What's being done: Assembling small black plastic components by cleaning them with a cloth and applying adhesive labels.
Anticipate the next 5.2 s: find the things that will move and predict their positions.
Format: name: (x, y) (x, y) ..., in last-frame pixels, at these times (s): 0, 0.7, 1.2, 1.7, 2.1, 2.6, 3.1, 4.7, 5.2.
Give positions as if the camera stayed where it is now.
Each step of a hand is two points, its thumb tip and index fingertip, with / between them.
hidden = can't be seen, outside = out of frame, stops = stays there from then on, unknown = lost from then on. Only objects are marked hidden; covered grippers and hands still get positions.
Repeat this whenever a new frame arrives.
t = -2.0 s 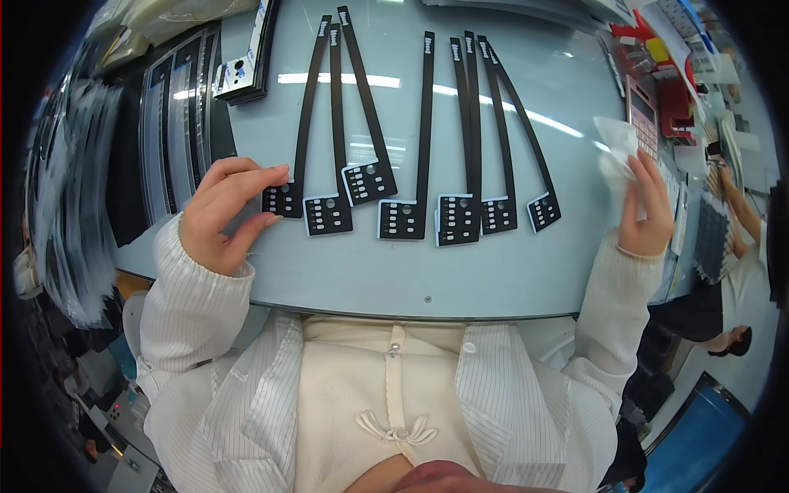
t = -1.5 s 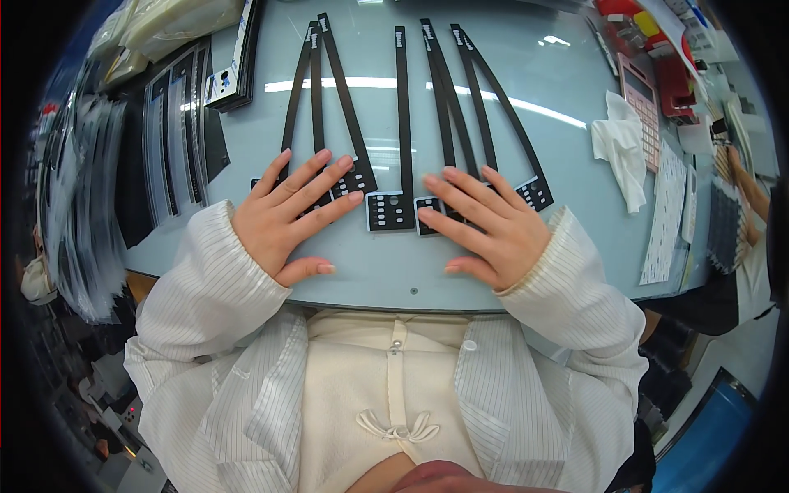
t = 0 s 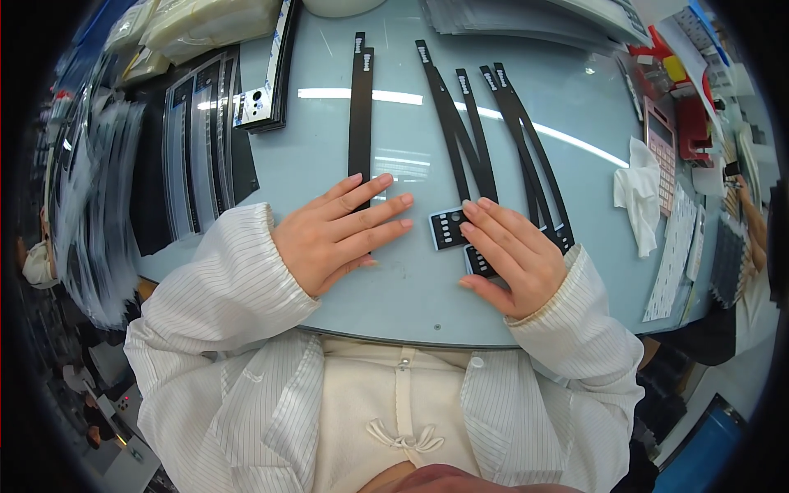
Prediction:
black L-shaped plastic strip: (355, 123) (357, 128) (376, 138) (378, 145) (376, 149) (326, 151) (326, 149) (328, 100) (328, 100)
black L-shaped plastic strip: (365, 133) (366, 141) (391, 133) (393, 146) (393, 154) (375, 146) (370, 152) (369, 137) (369, 137)
black L-shaped plastic strip: (449, 136) (429, 147) (431, 155) (431, 155) (451, 154) (438, 154) stops
black L-shaped plastic strip: (482, 154) (480, 160) (482, 172) stops
black L-shaped plastic strip: (523, 154) (523, 154) (525, 164) (551, 148) stops
3M adhesive label backing sheet: (672, 253) (672, 253) (672, 253) (672, 253) (672, 253) (672, 253) (672, 253) (680, 245) (732, 243)
left hand: (363, 259)/(405, 220) (339, 251)/(373, 197) (363, 253)/(411, 222) (329, 252)/(356, 187) (346, 258)/(361, 208) (279, 247)/(283, 205) (311, 256)/(316, 219) (357, 205)/(372, 201) (359, 183)/(375, 170)
right hand: (467, 280)/(469, 225) (457, 283)/(448, 238) (510, 275)/(532, 213) (500, 283)/(536, 216) (431, 298)/(419, 237) (382, 306)/(351, 245) (391, 317)/(366, 247) (650, 284)/(657, 284) (710, 291)/(718, 284)

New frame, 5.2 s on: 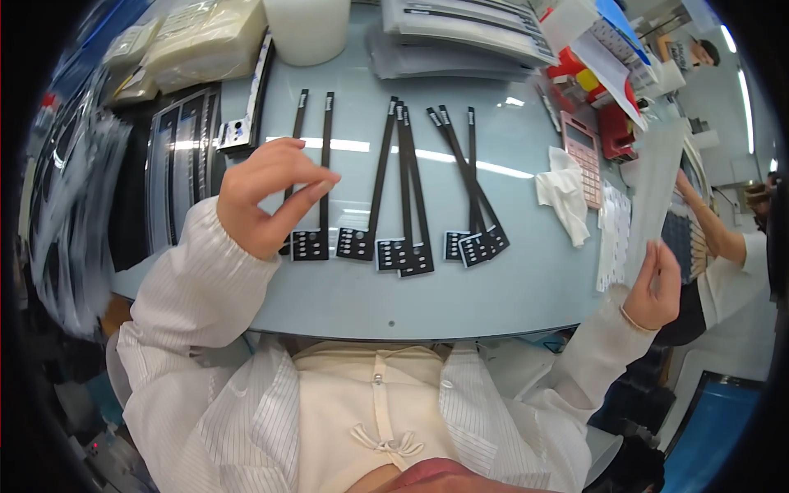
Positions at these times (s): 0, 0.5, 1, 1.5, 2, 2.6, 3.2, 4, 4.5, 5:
3M adhesive label backing sheet: (653, 197) (279, 140) (331, 203) (310, 243) (299, 265) (303, 264) (322, 226) (337, 198) stops
white L-shaped 3M adhesive label: hidden (336, 90) (405, 213) (365, 252) (350, 275) (345, 270) (325, 230) (357, 239) (380, 195) (371, 249)
left hand: (318, 191)/(331, 180) (285, 180)/(287, 127) (319, 223)/(328, 189) (306, 202)/(306, 141) (342, 245)/(343, 193) (327, 257)/(328, 228) (260, 307)/(232, 285) (366, 194)/(379, 177) (358, 224)/(360, 117) (365, 286)/(382, 195)
right hand: (647, 249)/(654, 240) (339, 271)/(333, 235) (432, 124)/(421, 124) (379, 175)/(373, 186) (358, 198)/(357, 213) (353, 201)/(344, 224) (411, 140)/(419, 141) (379, 219)/(388, 203) (389, 200)/(395, 192) (394, 242)/(392, 230)

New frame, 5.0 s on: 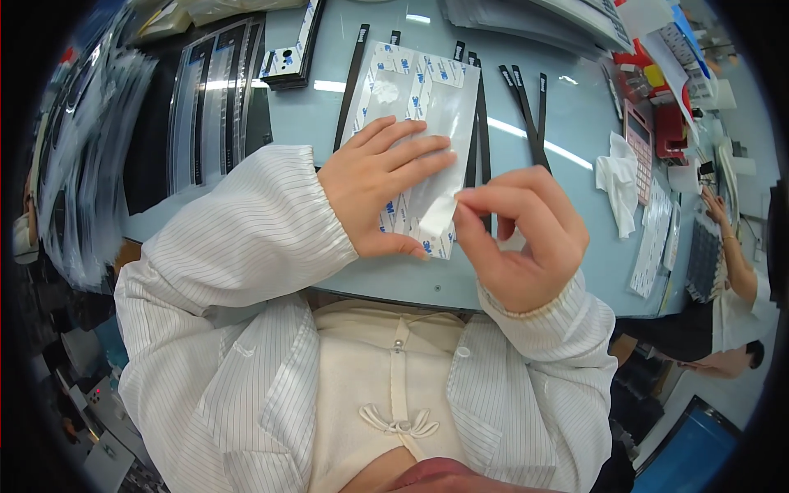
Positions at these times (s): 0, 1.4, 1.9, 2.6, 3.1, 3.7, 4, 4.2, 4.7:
black L-shaped plastic strip: (344, 111) (344, 111) (344, 111) (344, 111) (344, 111) (344, 111) (344, 111) (344, 111) (373, 135)
3M adhesive label backing sheet: (413, 148) (413, 148) (413, 148) (397, 121) (352, 121) (177, 83) (87, 120) (224, 95) (220, 149)
white L-shaped 3M adhesive label: (444, 210) (454, 217) (511, 200) (627, 152) (578, 129) (567, 115) (564, 110) (548, 100) (435, 104)
left hand: (414, 246)/(451, 150) (420, 247)/(448, 164) (413, 250)/(448, 161) (381, 200)/(410, 183) (299, 214)/(326, 190) (55, 141)/(51, 146) (72, 193)/(63, 196) (211, 175)/(210, 151) (331, 230)/(341, 185)
right hand: (469, 205)/(474, 193) (466, 223)/(471, 182) (481, 239)/(542, 191) (580, 188)/(663, 151) (552, 174)/(610, 118) (545, 162)/(600, 105) (537, 163)/(596, 100) (522, 161)/(579, 89) (429, 176)/(464, 86)

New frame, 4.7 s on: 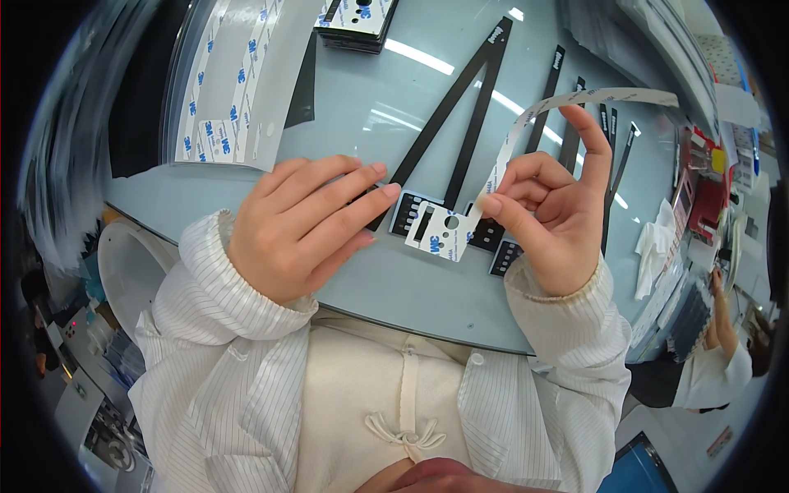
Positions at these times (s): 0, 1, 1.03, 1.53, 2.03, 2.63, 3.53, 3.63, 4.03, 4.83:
black L-shaped plastic strip: (430, 128) (398, 121) stops
white L-shaped 3M adhesive label: (520, 121) (494, 120) stops
left hand: (358, 234)/(385, 187) (354, 269)/(358, 259) (354, 269)/(358, 260) (351, 267)/(358, 256) (355, 272)/(360, 256) (359, 275)/(358, 256) (363, 264)/(359, 250) (363, 267)/(361, 249) (363, 266)/(363, 246) (370, 276)/(385, 238)
right hand: (491, 204)/(557, 110) (469, 191)/(543, 92) (469, 190)/(543, 93) (468, 190)/(539, 90) (468, 189)/(540, 92) (465, 190)/(541, 94) (463, 185)/(542, 91) (463, 187)/(542, 90) (461, 188)/(543, 94) (463, 190)/(535, 97)

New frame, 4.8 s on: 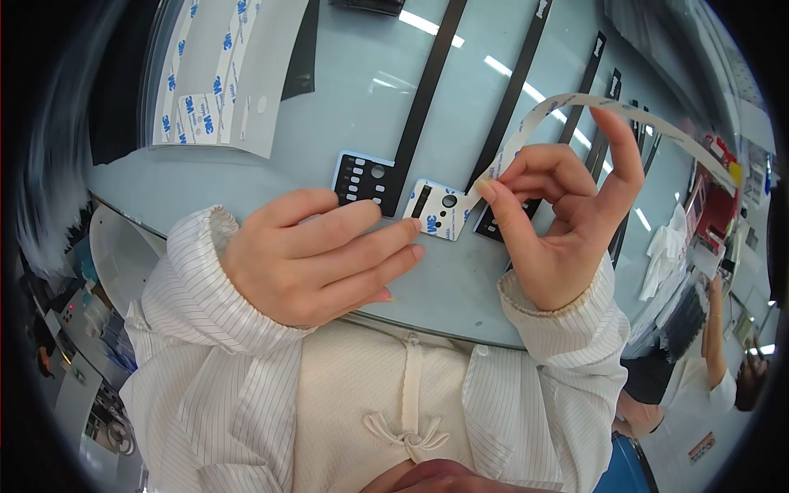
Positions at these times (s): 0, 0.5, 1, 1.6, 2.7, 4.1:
white L-shaped 3M adhesive label: (533, 118) (516, 128) (538, 128) (523, 99) (526, 99) (532, 103)
left hand: (383, 283)/(402, 242) (396, 276)/(428, 222) (403, 289)/(439, 222) (390, 274)/(434, 229) (392, 258)/(441, 214) (395, 264)/(449, 217)
right hand: (492, 191)/(591, 100) (489, 203)/(570, 115) (526, 158)/(597, 95) (504, 113)/(540, 71) (509, 116)/(545, 78) (544, 50)/(550, 43)

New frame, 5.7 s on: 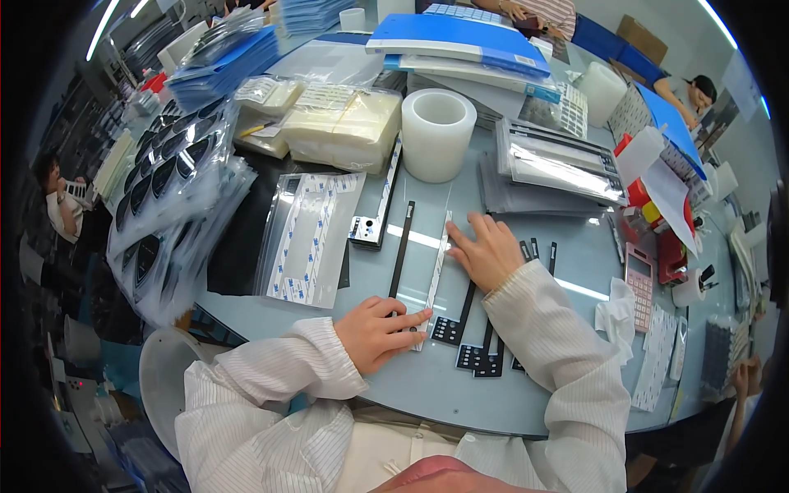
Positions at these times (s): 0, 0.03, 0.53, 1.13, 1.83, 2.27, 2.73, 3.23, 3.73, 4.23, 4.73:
3M adhesive label backing sheet: (313, 239) (313, 239) (313, 239) (313, 239) (313, 239) (313, 239) (313, 239) (281, 230) (440, 317) (429, 339) (428, 356)
left hand: (400, 345)/(422, 336) (401, 345)/(423, 335) (403, 347)/(423, 337) (399, 346)/(419, 336) (399, 347)/(418, 336) (399, 359)/(412, 343) (351, 332)/(352, 296) (244, 271)/(241, 265) (418, 402)/(436, 387) (422, 302)/(408, 221) (430, 326)/(442, 266)
right hand: (451, 251)/(450, 225) (449, 257)/(448, 231) (449, 274)/(440, 248) unknown

